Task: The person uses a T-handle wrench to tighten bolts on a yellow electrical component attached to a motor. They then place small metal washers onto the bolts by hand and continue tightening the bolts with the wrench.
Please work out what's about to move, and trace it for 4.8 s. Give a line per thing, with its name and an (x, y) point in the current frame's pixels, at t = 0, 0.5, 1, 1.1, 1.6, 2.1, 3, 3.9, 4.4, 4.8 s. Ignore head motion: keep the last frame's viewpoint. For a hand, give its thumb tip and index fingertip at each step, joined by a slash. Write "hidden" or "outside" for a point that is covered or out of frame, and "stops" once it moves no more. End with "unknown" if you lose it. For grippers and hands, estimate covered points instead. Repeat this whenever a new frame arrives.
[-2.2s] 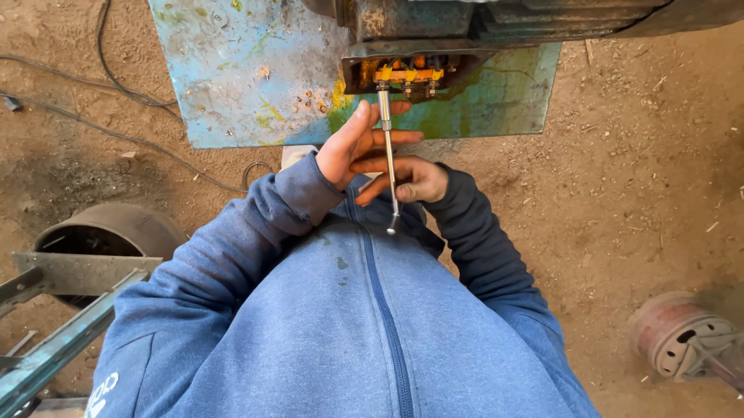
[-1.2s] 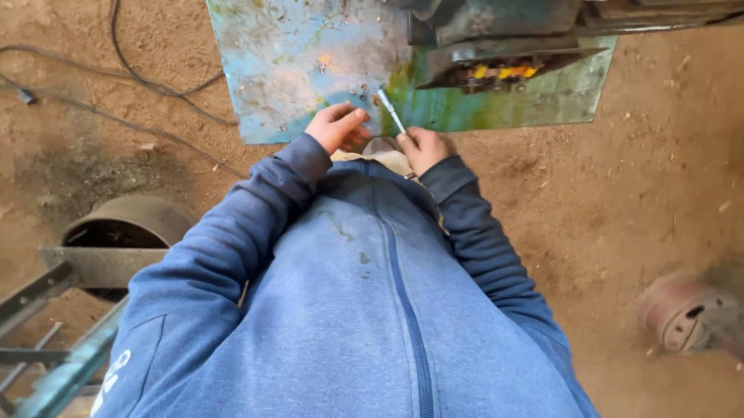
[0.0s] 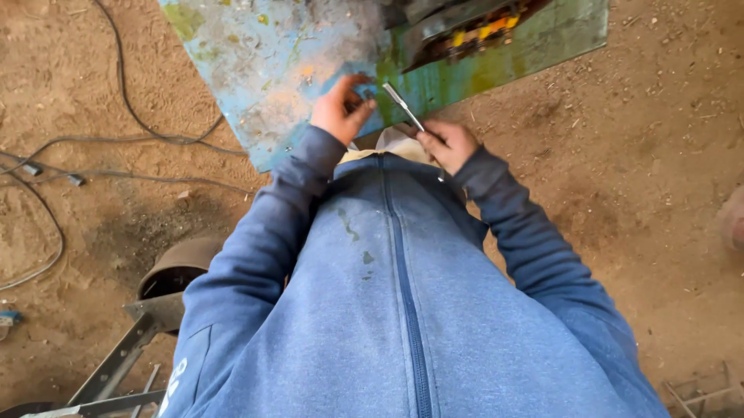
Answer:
steel T-handle socket wrench: (416, 123) (470, 136) (504, 118) (499, 112) (525, 116) (528, 109) (500, 117) (499, 119) (469, 126) (419, 130)
left hand: (373, 106)/(366, 79) (463, 99)/(469, 87) (497, 74)/(505, 62) (498, 85)/(498, 73) (515, 83)/(526, 51) (519, 82)/(532, 62) (509, 88)/(512, 84) (501, 85)/(507, 72) (472, 93)/(483, 98) (421, 100)/(431, 109)
right hand: (419, 136)/(413, 136) (478, 150)/(455, 149) (516, 132)/(490, 133) (502, 135)/(492, 132) (534, 147)/(498, 149) (548, 148)/(499, 145) (514, 152)/(483, 118) (505, 160)/(489, 154) (482, 130)/(481, 138) (560, 47)/(551, 51)

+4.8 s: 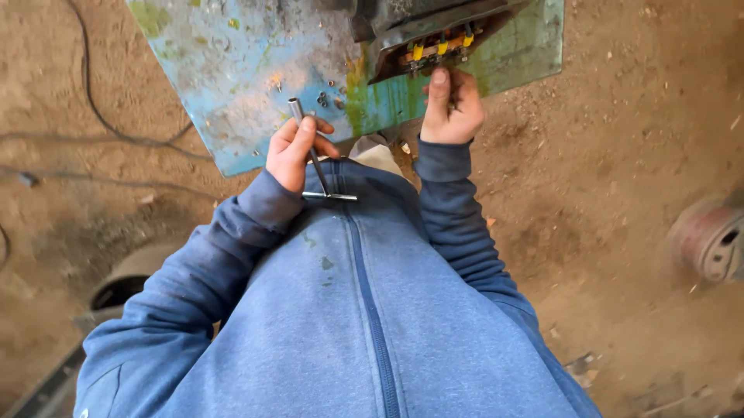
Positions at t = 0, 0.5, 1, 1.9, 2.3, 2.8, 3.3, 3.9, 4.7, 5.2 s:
steel T-handle socket wrench: (312, 151) (317, 146) (321, 143) (320, 142) (320, 139) (313, 136) (310, 135) (302, 133) (276, 99) (288, 93)
left hand: (309, 122)/(327, 130) (307, 121)/(322, 132) (307, 120)/(322, 131) (303, 118)/(320, 127) (304, 119)/(319, 127) (298, 115)/(315, 122) (299, 115)/(313, 122) (298, 112)/(308, 120) (286, 102)/(289, 77) (328, 152)/(329, 140)
right hand: (440, 73)/(439, 76) (463, 72)/(476, 69) (475, 83)/(481, 78) (488, 78)/(494, 86) (481, 84)/(494, 86) (413, 99)/(420, 96) (488, 90)/(491, 86) (495, 88)/(483, 85) (474, 86)/(472, 89) (366, 120)/(376, 110)

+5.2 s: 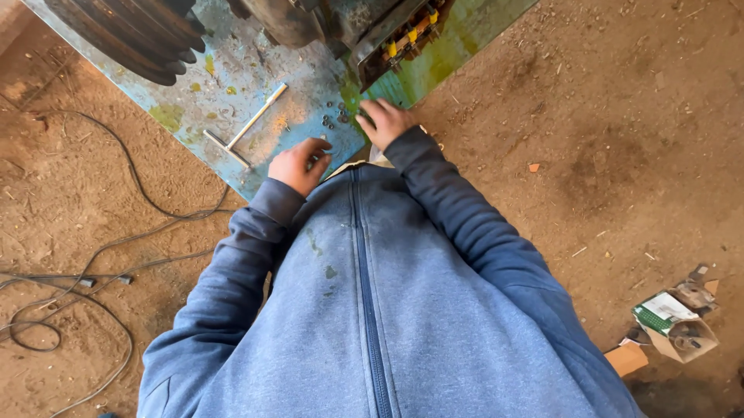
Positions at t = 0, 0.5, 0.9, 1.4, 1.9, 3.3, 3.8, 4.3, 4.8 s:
right hand: (358, 117)/(364, 105) (423, 43)/(443, 22) (436, 34)/(450, 18) (436, 35)/(451, 19) (437, 37)/(453, 23) (416, 58)/(435, 45) (423, 59)/(439, 43) (364, 121)/(369, 102) (406, 68)/(427, 49)

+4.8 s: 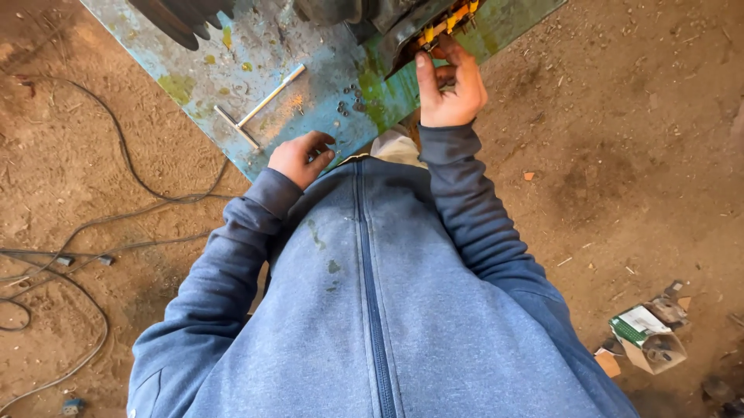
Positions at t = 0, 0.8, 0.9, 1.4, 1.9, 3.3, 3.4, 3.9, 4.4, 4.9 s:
flat metal terminal link strip: hidden hidden hidden hidden (347, 116) (473, 72) (453, 69) (455, 53) (458, 38) (409, 40)
flat metal terminal link strip: hidden hidden hidden (341, 104) (362, 117) (366, 141) (368, 141) (361, 147) (362, 144) (355, 141)
left hand: (331, 155)/(330, 142) (334, 155)/(333, 142) (341, 154)/(340, 140) (340, 117)/(337, 101) (359, 126)/(358, 117) (359, 151)/(357, 138) (362, 154)/(360, 141) (358, 156)/(354, 145) (358, 155)/(355, 144) (352, 151)/(348, 141)
right hand: (421, 55)/(444, 37) (417, 89)/(431, 78) (391, 110)/(401, 98) (364, 106)/(364, 104) (380, 118)/(378, 108) (451, 74)/(456, 62) (446, 68)/(439, 66) (447, 52)/(441, 58) (445, 37)/(439, 50) (434, 24)/outside

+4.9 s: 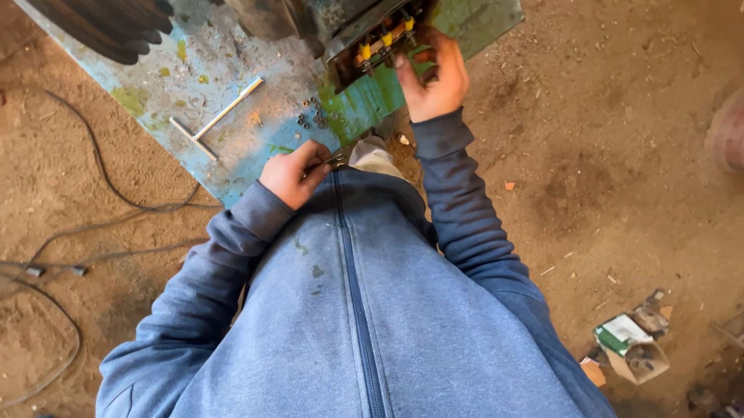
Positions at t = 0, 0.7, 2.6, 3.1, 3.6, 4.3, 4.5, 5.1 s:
flat metal terminal link strip: hidden hidden hidden hidden (326, 134) (330, 91) (328, 90) (330, 96)
flat metal terminal link strip: (330, 159) (333, 161) (319, 173) (318, 159) (324, 144) (309, 123) (317, 119) (332, 127)
left hand: (327, 168)/(324, 158) (330, 170)/(328, 158) (316, 180)/(316, 169) (321, 171)/(322, 159) (323, 148)/(328, 141) (316, 138)/(309, 127) (320, 131)/(313, 120) (330, 137)/(330, 125)
right hand: (402, 55)/(423, 30) (377, 51)/(395, 40) unknown

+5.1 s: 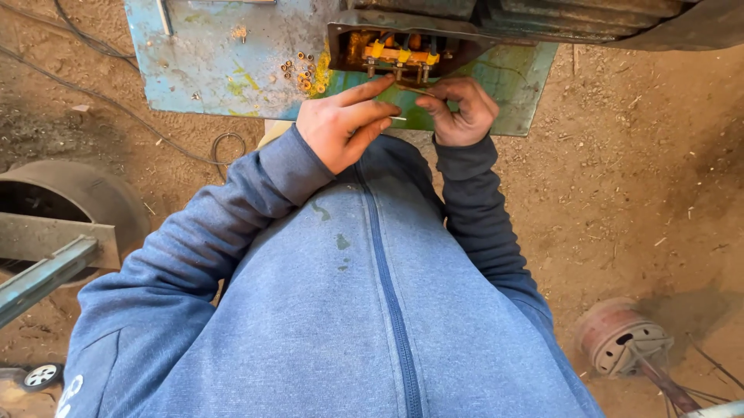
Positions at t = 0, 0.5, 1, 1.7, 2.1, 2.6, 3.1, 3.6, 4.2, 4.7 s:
flat metal terminal link strip: (415, 89) (414, 82) (412, 73) (416, 58) (437, 60) (437, 60) (437, 60) hidden hidden hidden
flat metal terminal link strip: (393, 117) (393, 134) (392, 139) (389, 116) (379, 103) (400, 68) (409, 68) (409, 65) (408, 64) (429, 63)
left hand: (384, 125)/(393, 114) (382, 140)/(393, 126) (381, 144)/(396, 136) (381, 127)/(394, 115) (369, 114)/(372, 103) (380, 68)/(376, 58) (388, 71)/(376, 64) (390, 71)/(373, 65) (385, 68)/(366, 69) (302, 67)/(296, 62)
right hand: (417, 97)/(440, 94) (416, 84)/(441, 83) (416, 75)/(440, 73) (419, 63)/(408, 82) (416, 94)/(408, 89) (415, 82)/(422, 80) (425, 74)/(426, 77) (436, 75)/(426, 81) (437, 76)/(417, 80) (395, 99)/(392, 98)

